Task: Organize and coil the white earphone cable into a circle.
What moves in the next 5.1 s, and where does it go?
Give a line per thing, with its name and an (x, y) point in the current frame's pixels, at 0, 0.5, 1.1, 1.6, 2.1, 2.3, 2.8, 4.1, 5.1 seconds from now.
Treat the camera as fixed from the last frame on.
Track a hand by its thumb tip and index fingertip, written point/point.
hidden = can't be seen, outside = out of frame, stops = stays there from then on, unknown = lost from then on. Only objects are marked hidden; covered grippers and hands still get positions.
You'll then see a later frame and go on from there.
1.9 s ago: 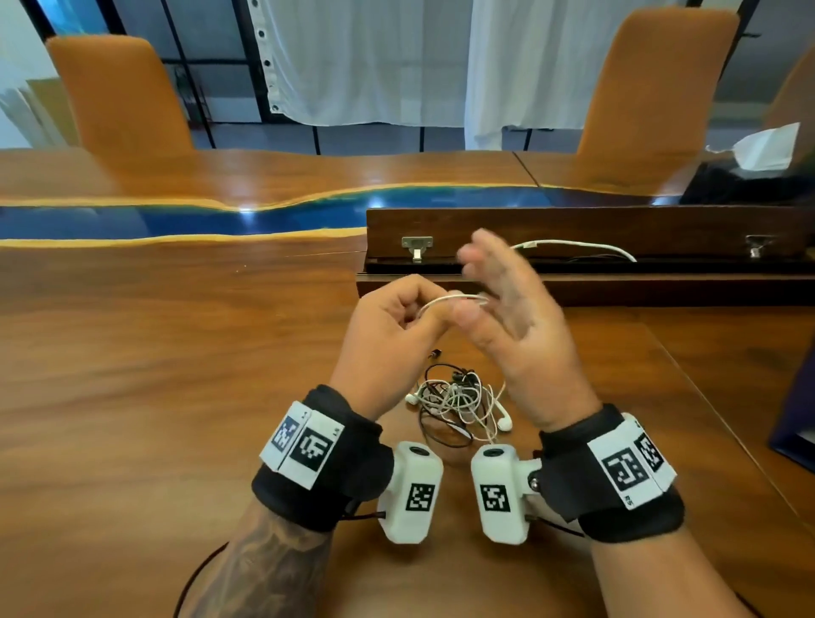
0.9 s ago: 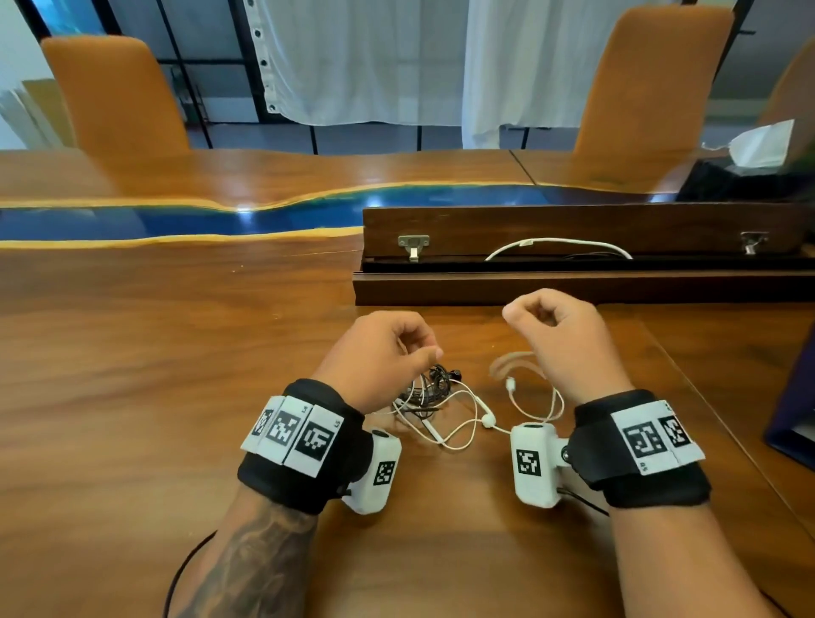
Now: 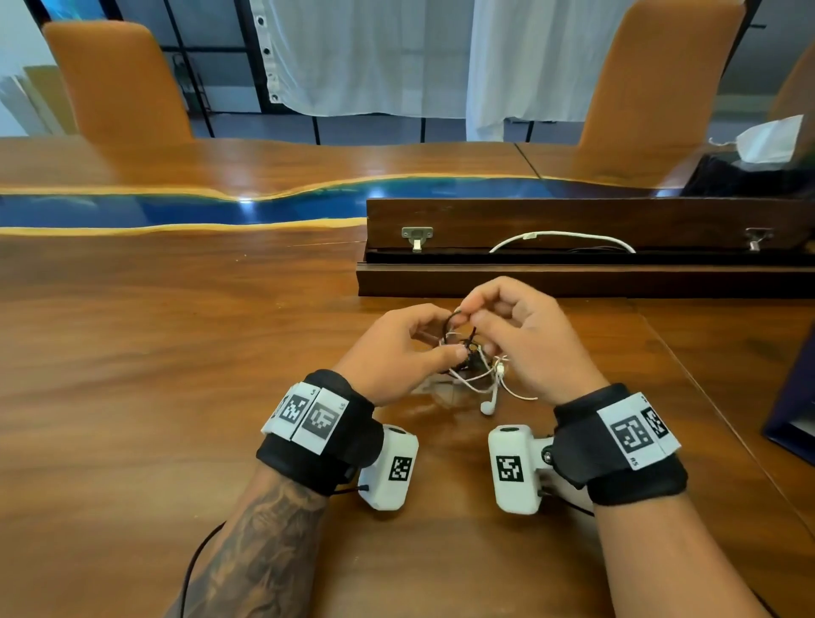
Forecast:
white wired earphones: (488, 373) (439, 342) (497, 378) (494, 371) (425, 366) (426, 371) (395, 308) (398, 300) (435, 310)
black wired earphones: (466, 354) (439, 319) (470, 361) (415, 347) (418, 347) (404, 385) (396, 355) (534, 341) (491, 384)
left hand: (464, 348)/(465, 329) (358, 272)/(372, 284) (438, 321)/(459, 273) (383, 262)/(399, 268) (332, 247)/(351, 248) (380, 256)/(398, 257) (356, 192)/(380, 191) (319, 188)/(333, 203) (431, 269)/(443, 282)
right hand: (477, 313)/(465, 310) (551, 285)/(533, 274) (488, 292)/(473, 289) (500, 286)/(485, 277) (514, 318)/(503, 305) (456, 315)/(446, 312) (404, 374)/(397, 320) (553, 309)/(557, 328) (506, 264)/(498, 290)

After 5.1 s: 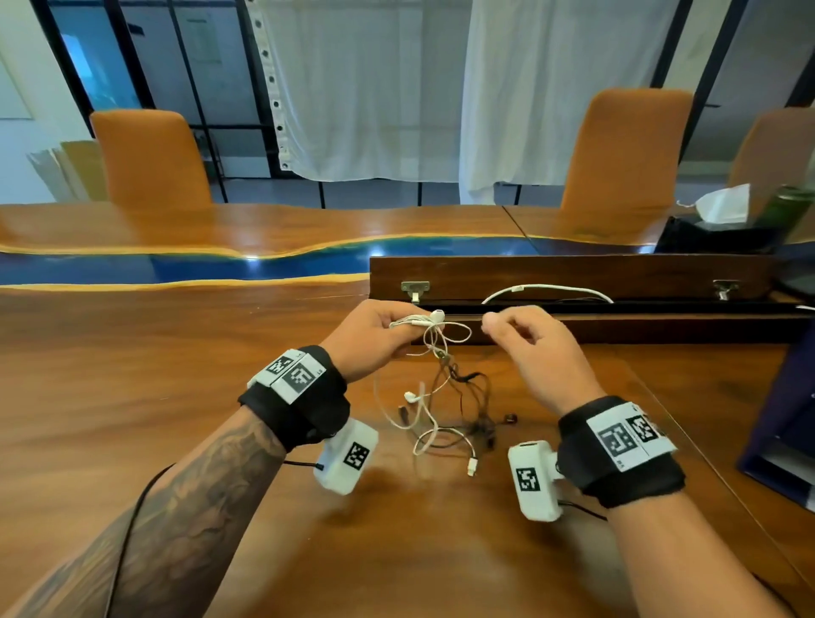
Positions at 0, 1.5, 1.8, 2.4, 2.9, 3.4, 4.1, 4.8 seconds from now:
white wired earphones: (430, 354) (409, 324) (387, 299) (384, 391) (405, 407) (409, 354) (417, 398) (417, 424)
black wired earphones: (471, 405) (459, 405) (459, 393) (483, 400) (475, 404) (489, 413) (492, 413) (482, 399)
left hand: (427, 318)/(437, 330) (388, 239)/(393, 246) (354, 202)/(359, 204) (388, 361)/(380, 351) (432, 387)/(430, 393) (364, 252)/(386, 273) (391, 314)/(404, 319) (466, 378)/(454, 342)
right hand: (490, 315)/(484, 336) (453, 366)/(460, 390) (459, 379)/(480, 392) (481, 345)/(478, 358) (487, 319)/(482, 333) (471, 385)/(485, 398) (481, 343)/(476, 357) (471, 316)/(462, 322)

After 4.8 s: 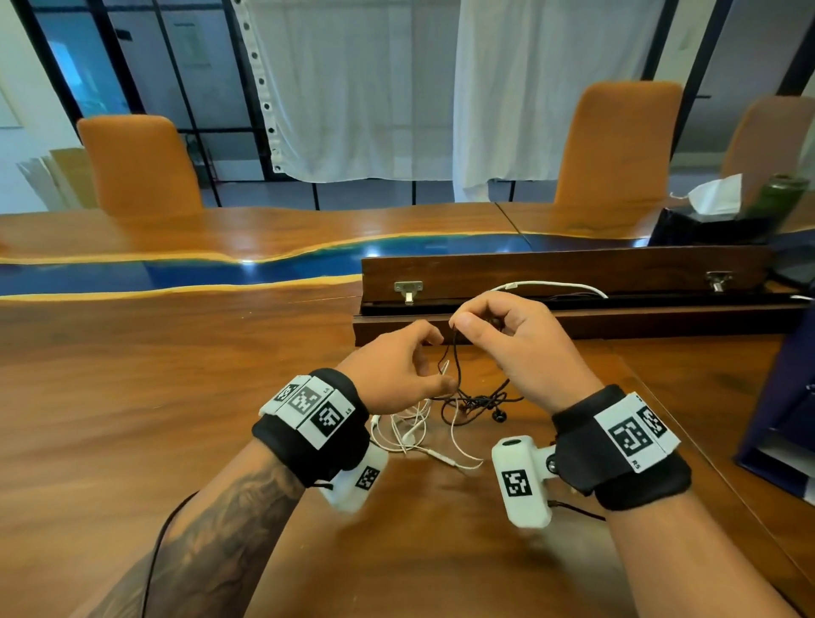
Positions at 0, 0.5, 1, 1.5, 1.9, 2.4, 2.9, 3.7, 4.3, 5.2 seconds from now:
white wired earphones: (410, 427) (418, 393) (433, 350) (421, 390) (428, 382) (425, 384) (418, 407) (434, 400) (416, 367) (428, 362)
black wired earphones: (474, 400) (489, 381) (497, 403) (485, 428) (477, 438) (479, 426) (473, 429) (493, 406) (459, 375) (487, 364)
left hand: (459, 379)/(446, 342) (414, 308)/(421, 296) (342, 224)/(359, 208) (378, 216)/(390, 185) (430, 239)/(450, 228) (363, 316)/(352, 317) (443, 362)/(442, 371) (442, 318)/(452, 320) (420, 281)/(436, 293) (372, 295)/(384, 316)
right hand: (461, 317)/(452, 323) (491, 350)/(490, 364) (500, 385)/(503, 402) (487, 407)/(485, 409) (442, 405)/(428, 360) (466, 376)/(467, 383) (458, 376)/(460, 389) (470, 318)/(456, 340) (462, 333)/(470, 368) (489, 333)/(500, 356)

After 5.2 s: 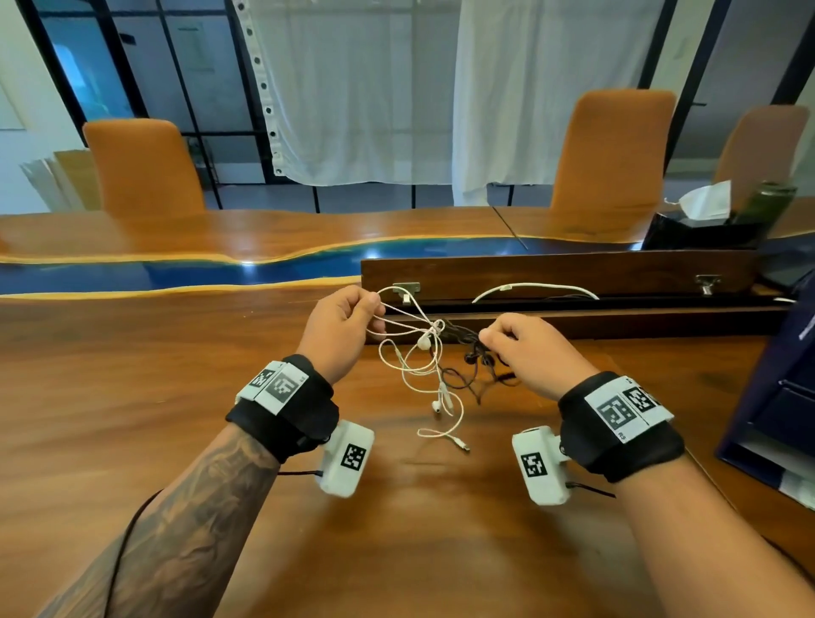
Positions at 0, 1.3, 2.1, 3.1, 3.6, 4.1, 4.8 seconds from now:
white wired earphones: (423, 357) (428, 358) (424, 373) (426, 372) (446, 400) (443, 411) (427, 404)
black wired earphones: (479, 359) (471, 386) (471, 396) (487, 403) (491, 407) (470, 406) (485, 401)
left hand: (370, 293)/(382, 313) (406, 323)/(426, 326) (403, 343)/(417, 325) (354, 309)/(373, 318) (378, 335)/(373, 309) (427, 354)/(429, 359) (356, 332)/(362, 340)
right hand: (481, 330)/(491, 351) (468, 350)/(478, 361) (445, 353)/(440, 362) (466, 360)/(469, 378) (471, 353)/(454, 361) (445, 364)/(437, 373) (460, 361)/(457, 375)

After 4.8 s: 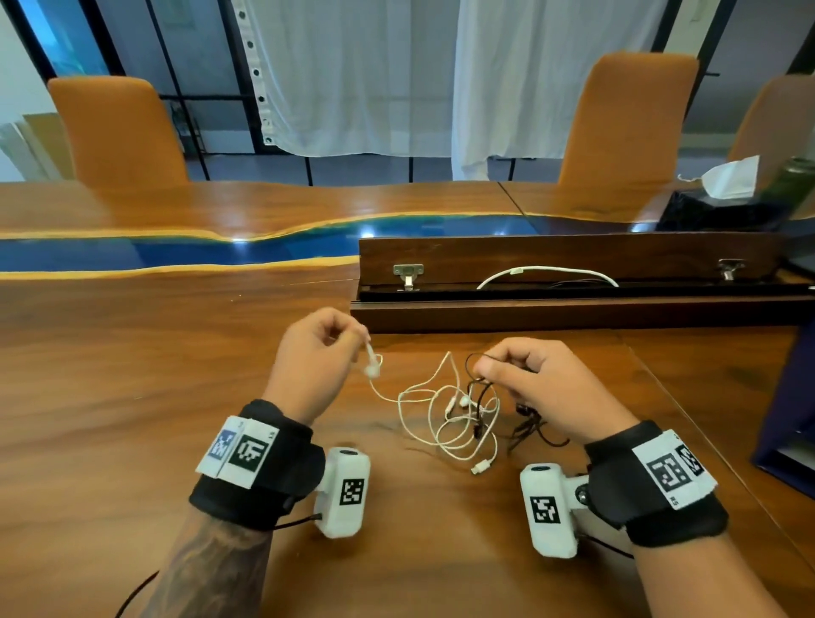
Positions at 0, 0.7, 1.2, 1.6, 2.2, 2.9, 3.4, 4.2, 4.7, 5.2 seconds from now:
white wired earphones: (439, 410) (428, 418) (347, 382) (340, 401) (392, 401) (418, 414) (406, 427) (378, 428) (407, 357) (468, 274)
black wired earphones: (516, 418) (544, 378) (538, 400) (542, 404) (526, 377) (474, 400) stops
left hand: (358, 326)/(365, 336) (445, 359)/(451, 378) (317, 297)/(342, 308) (359, 329)/(369, 351) (393, 351)/(424, 341) (432, 365)/(448, 355) (372, 315)/(388, 306) (373, 340)/(378, 351) (443, 295)/(443, 312) (337, 322)/(337, 338)
right hand: (478, 362)/(475, 378) (544, 300)/(522, 308) (524, 337)/(523, 351) (534, 336)/(524, 343) (506, 349)/(508, 335) (453, 371)/(448, 325) (451, 376)/(443, 376) (470, 339)/(467, 345) (402, 334)/(416, 246) (638, 215)/(627, 255)

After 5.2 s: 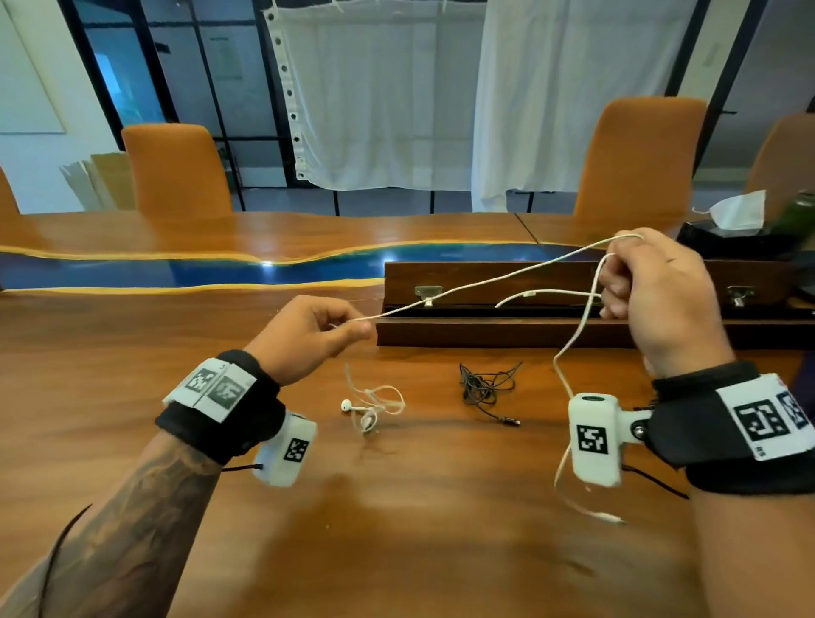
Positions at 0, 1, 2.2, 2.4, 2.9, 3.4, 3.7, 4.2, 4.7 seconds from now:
white wired earphones: (478, 284) (469, 280) (446, 292) (433, 302) (433, 308) (465, 355) (467, 393) (451, 373) (447, 378)
left hand: (369, 323)/(368, 337) (383, 318)/(385, 339) (378, 326)/(397, 336) (371, 319)/(389, 325) (364, 348)/(370, 357) (395, 379)/(394, 348) (439, 293)/(455, 292) (388, 300)/(397, 309) (429, 320)/(442, 313)
right hand: (615, 237)/(605, 268) (569, 196)/(555, 211) (515, 239)/(515, 263) (517, 254)/(518, 276) (548, 228)/(538, 243) (490, 259)/(486, 271) (434, 291)/(431, 298) (450, 286)/(412, 259) (440, 279)/(432, 248)

